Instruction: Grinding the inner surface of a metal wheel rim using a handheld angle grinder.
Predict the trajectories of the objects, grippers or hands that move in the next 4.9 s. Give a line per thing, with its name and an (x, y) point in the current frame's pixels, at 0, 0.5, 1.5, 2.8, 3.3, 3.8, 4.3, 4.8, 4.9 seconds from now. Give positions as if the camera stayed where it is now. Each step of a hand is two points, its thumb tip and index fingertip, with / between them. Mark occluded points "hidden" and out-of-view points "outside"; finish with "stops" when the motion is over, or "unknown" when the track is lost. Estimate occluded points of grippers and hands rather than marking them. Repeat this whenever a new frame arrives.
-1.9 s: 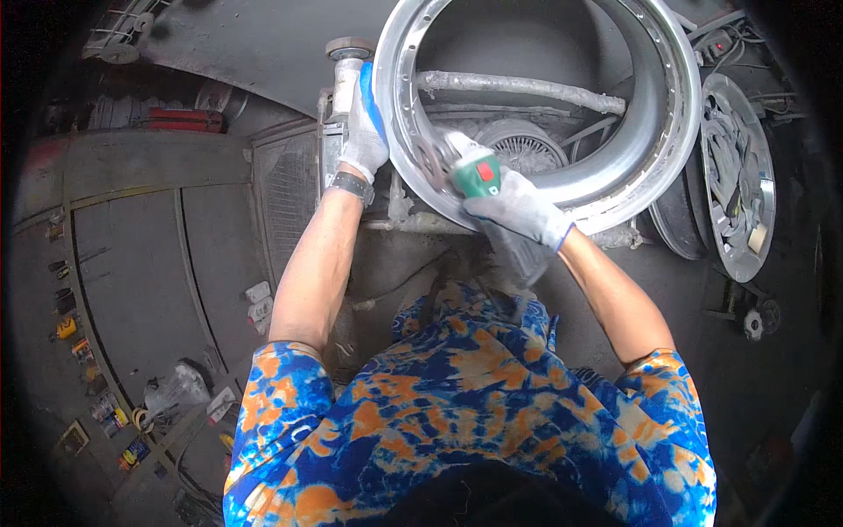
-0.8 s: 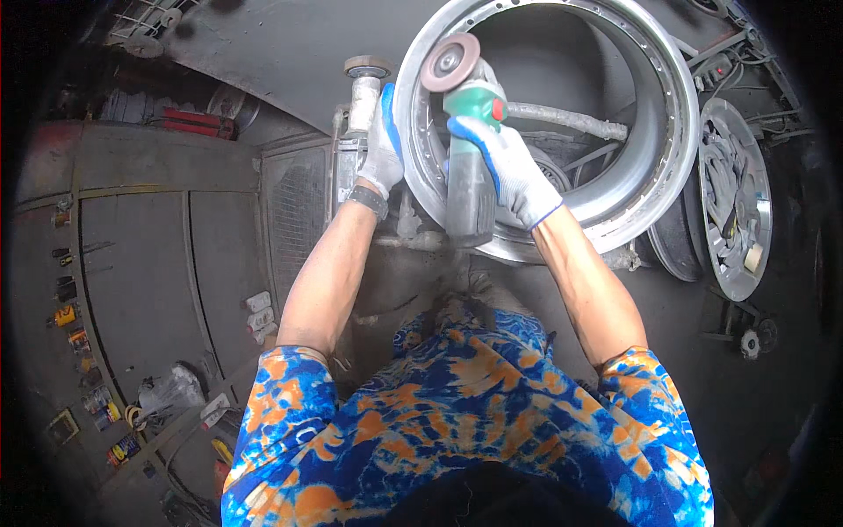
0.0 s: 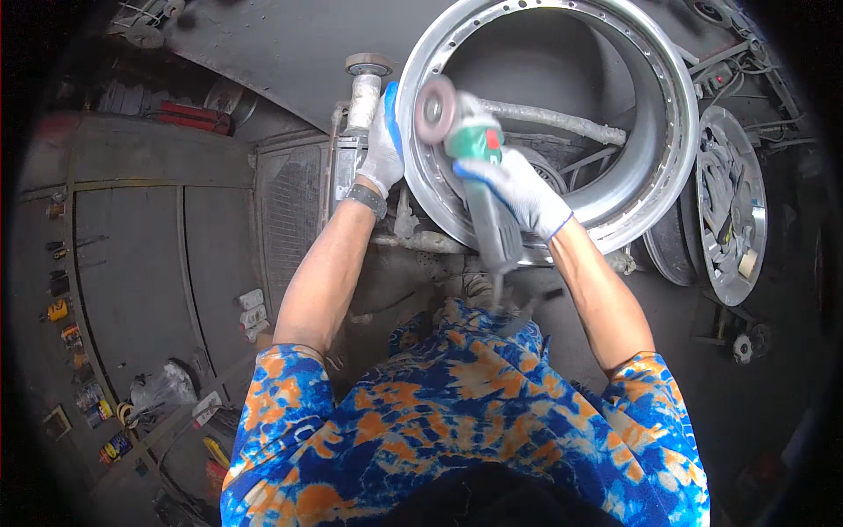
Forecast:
green and grey angle grinder: (478, 169) (476, 195) (577, 260) (505, 229) (497, 219) (504, 220) (494, 216) (517, 233) (531, 236)
left hand: (394, 94)/(414, 83) (401, 99)/(417, 85) (435, 54)/(419, 62) (401, 51)/(426, 71) (404, 52)/(436, 77) (406, 53)/(437, 76) (413, 54)/(444, 67) stops
right hand: (463, 167)/(464, 167) (460, 190)/(460, 183) (568, 258)/(564, 254) (489, 236)/(490, 220) (479, 225)/(485, 214) (487, 232)/(493, 215) (476, 218)/(480, 212) (500, 247)/(510, 226) (519, 250)/(536, 222)

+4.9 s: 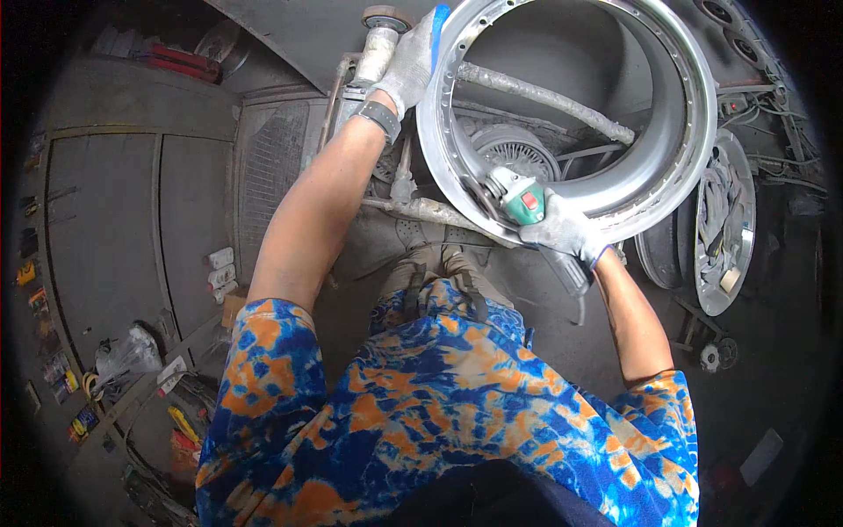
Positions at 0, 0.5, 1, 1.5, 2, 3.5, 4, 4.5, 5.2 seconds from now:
green and grey angle grinder: (532, 217) (516, 201) (517, 200) (489, 168) (497, 185) (511, 204) (490, 165) (543, 248) (570, 247)
left hand: (443, 14)/(471, 34) (433, 21)/(445, 20) (443, 16)/(470, 34) (437, 24)/(447, 19) (448, 35)/(449, 14) (439, 27)/(453, 25) (433, 22)/(450, 20) outside (435, 78)/(424, 84)
right hand: (520, 229)/(538, 205) (504, 207)/(505, 193) (502, 208)/(503, 191) (475, 164)/(475, 156) (481, 183)/(482, 169) (495, 209)/(499, 185) (474, 166)/(476, 152) (528, 256)/(532, 237) (560, 246)/(558, 231)

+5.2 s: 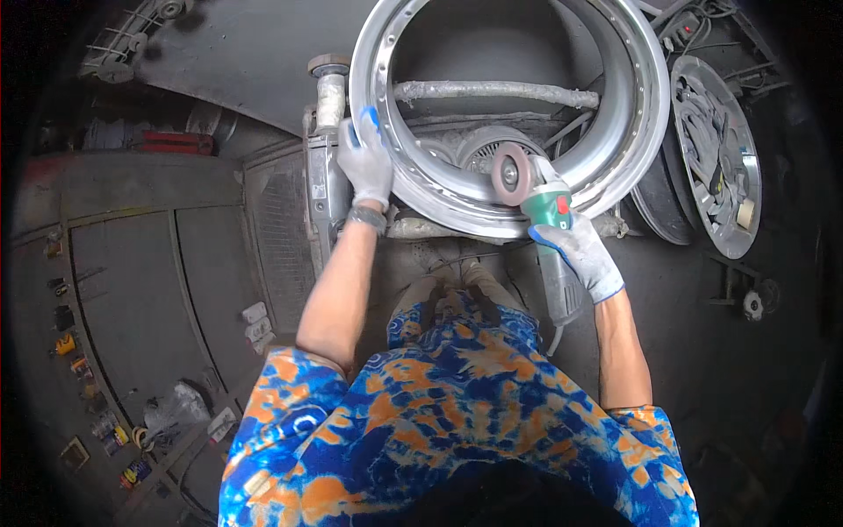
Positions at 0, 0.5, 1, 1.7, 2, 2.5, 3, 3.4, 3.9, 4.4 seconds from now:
green and grey angle grinder: (549, 228) (459, 174) (465, 195) (478, 205) (445, 168) (448, 180) (479, 204) (482, 198) (439, 167) (453, 184)
left hand: (368, 109)/(366, 117) (325, 55)/(361, 49) (354, 51)/(386, 62) (361, 60)/(369, 56) (365, 65)/(367, 57) (363, 63)/(368, 51) (365, 65)/(363, 47) (361, 63)/(370, 52) (360, 70)/(361, 53) (359, 68)/(361, 55)
right hand: (537, 230)/(536, 215) (441, 179)/(450, 173) (447, 201)/(455, 189) (459, 214)/(461, 197) (427, 176)/(437, 173) (426, 181)/(436, 180) (460, 214)/(462, 194) (466, 209)/(476, 189) (421, 161)/(422, 157) (432, 188)/(434, 175)

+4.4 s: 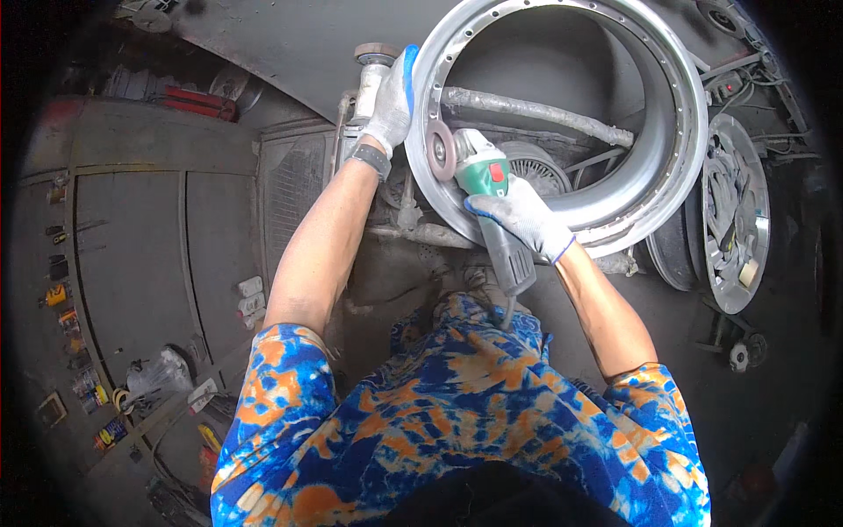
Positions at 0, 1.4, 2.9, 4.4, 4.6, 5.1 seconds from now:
green and grey angle grinder: (490, 200) (489, 120) (498, 208) (501, 156) (484, 157) (503, 205)
left hand: (418, 65)/(420, 52) (417, 59)/(423, 48) (415, 57)/(425, 49) (391, 66)/(409, 59) (416, 53)/(431, 51) (426, 58)/(436, 53)
right hand: (470, 201)/(471, 187) (481, 104)/(471, 115) (480, 208)/(484, 190) (482, 147)/(478, 159) (469, 149)/(466, 158) (486, 213)/(492, 200)

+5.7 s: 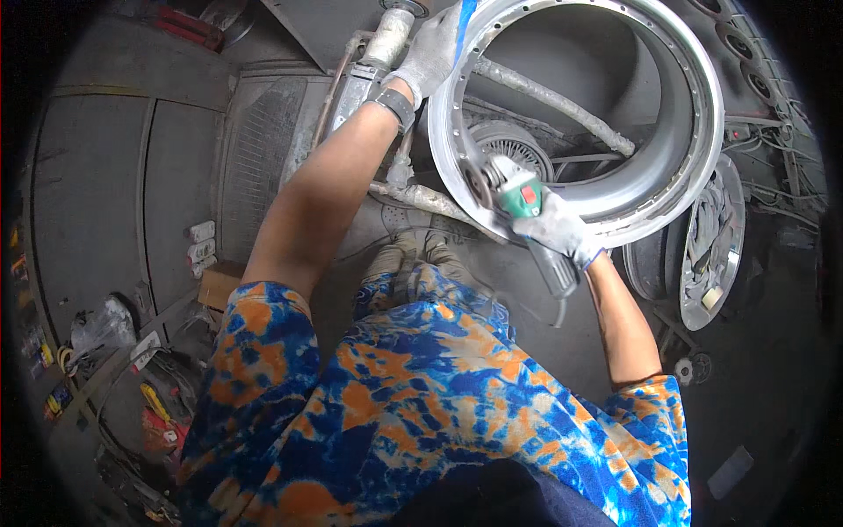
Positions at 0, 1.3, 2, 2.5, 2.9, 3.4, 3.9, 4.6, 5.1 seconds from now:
green and grey angle grinder: (529, 216) (506, 157) (531, 94) (514, 205) (508, 163) (544, 79) (510, 202) (571, 236) (570, 150)
left hand: (466, 6)/(475, 16) (464, 17)/(472, 19) (459, 19)/(466, 13) (455, 14)/(468, 11) (463, 32)/(463, 14) (449, 22)/(459, 17) (441, 13)/(446, 6) outside (418, 110)/(417, 117)
right hand: (514, 223)/(529, 203) (489, 152)/(490, 150) (534, 69)/(513, 84) (500, 214)/(503, 194) (492, 165)/(488, 149) (551, 55)/(527, 66) (497, 202)/(503, 182) (567, 232)/(561, 224) (572, 137)/(552, 145)

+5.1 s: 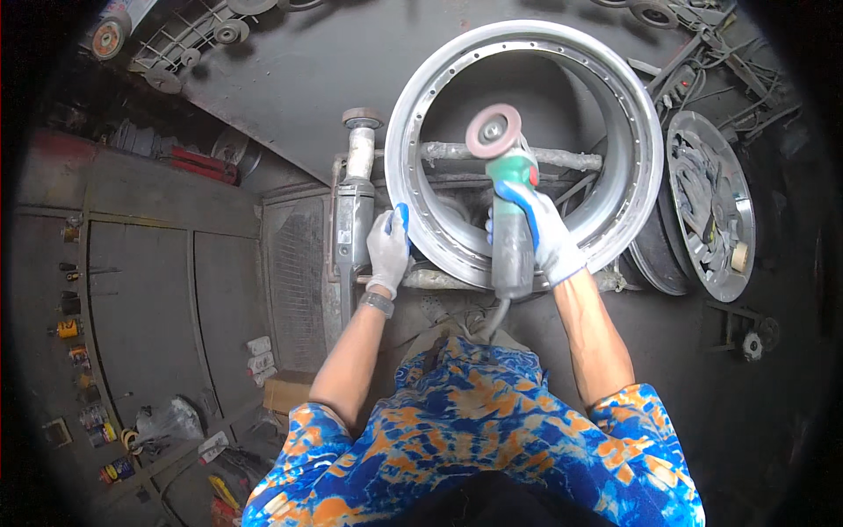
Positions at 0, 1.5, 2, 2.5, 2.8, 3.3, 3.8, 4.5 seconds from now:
green and grey angle grinder: (511, 195) (497, 262) (457, 194) (464, 218) (492, 127) (471, 138) (454, 144) (440, 202)
left hand: (393, 210)/(397, 216) (385, 120)/(405, 116) (381, 120)/(402, 115) (384, 125)/(397, 115) (387, 130)/(389, 114) (375, 124)/(397, 119) (380, 126)/(401, 122) (383, 123)/(404, 116)
right hand: (504, 184)/(497, 198) (485, 272)/(498, 255) (440, 196)/(447, 190) (450, 225)/(450, 211) (489, 102)/(474, 118) (464, 118)/(455, 135) (452, 115)/(440, 136) (424, 197)/(425, 198)

